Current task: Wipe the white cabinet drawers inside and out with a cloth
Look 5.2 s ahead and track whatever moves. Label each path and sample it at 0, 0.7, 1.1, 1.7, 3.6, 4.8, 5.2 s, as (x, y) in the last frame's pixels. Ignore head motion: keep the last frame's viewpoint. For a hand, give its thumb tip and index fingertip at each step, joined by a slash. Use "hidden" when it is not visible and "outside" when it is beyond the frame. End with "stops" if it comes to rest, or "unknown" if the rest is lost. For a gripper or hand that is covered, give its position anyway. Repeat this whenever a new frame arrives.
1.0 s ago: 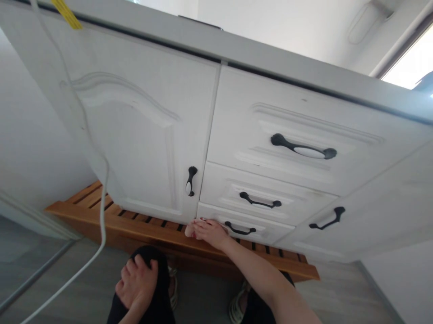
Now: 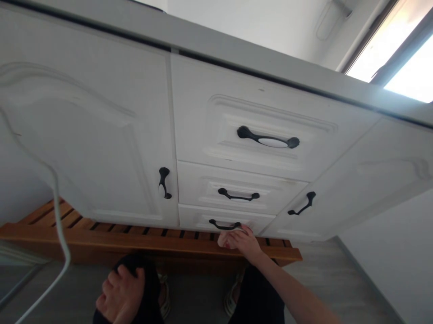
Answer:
pink cloth with red print: (230, 237) (242, 235) (214, 266) (214, 286) (216, 293) (203, 293) (207, 286)
left hand: (135, 265)/(125, 272) (138, 264)/(126, 270) (137, 267)/(125, 269) (188, 266)/(189, 256) (192, 258)/(202, 254) unknown
right hand: (233, 238)/(224, 238) (244, 237)/(237, 229) (220, 262)/(217, 252) (222, 280)/(215, 272) (232, 262)/(224, 252) (221, 284)/(214, 292) (228, 269)/(222, 246)

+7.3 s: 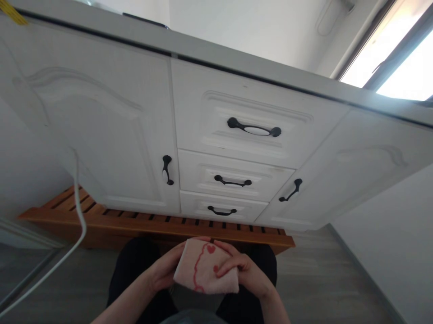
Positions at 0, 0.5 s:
pink cloth with red print: (205, 267) (216, 250)
left hand: (197, 246)/(207, 241) (206, 251)/(212, 239)
right hand: (221, 281)/(219, 275) (230, 253)/(230, 226)

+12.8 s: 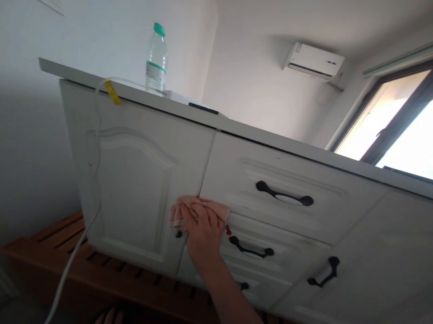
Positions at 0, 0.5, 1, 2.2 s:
pink cloth with red print: (201, 213) (294, 263) (248, 237) (294, 294)
right hand: (188, 220)/(183, 207) (299, 275)/(286, 254) (258, 251)/(246, 236) (309, 309)/(294, 293)

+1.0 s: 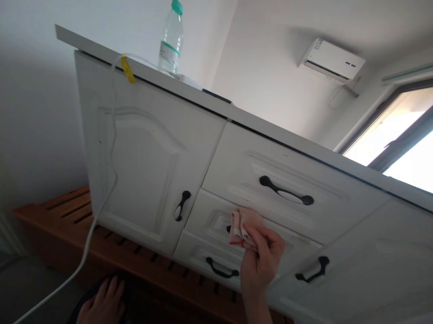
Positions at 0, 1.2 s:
pink cloth with red print: (246, 229) (281, 287)
right hand: (254, 243)/(245, 227) (294, 302)/(282, 285)

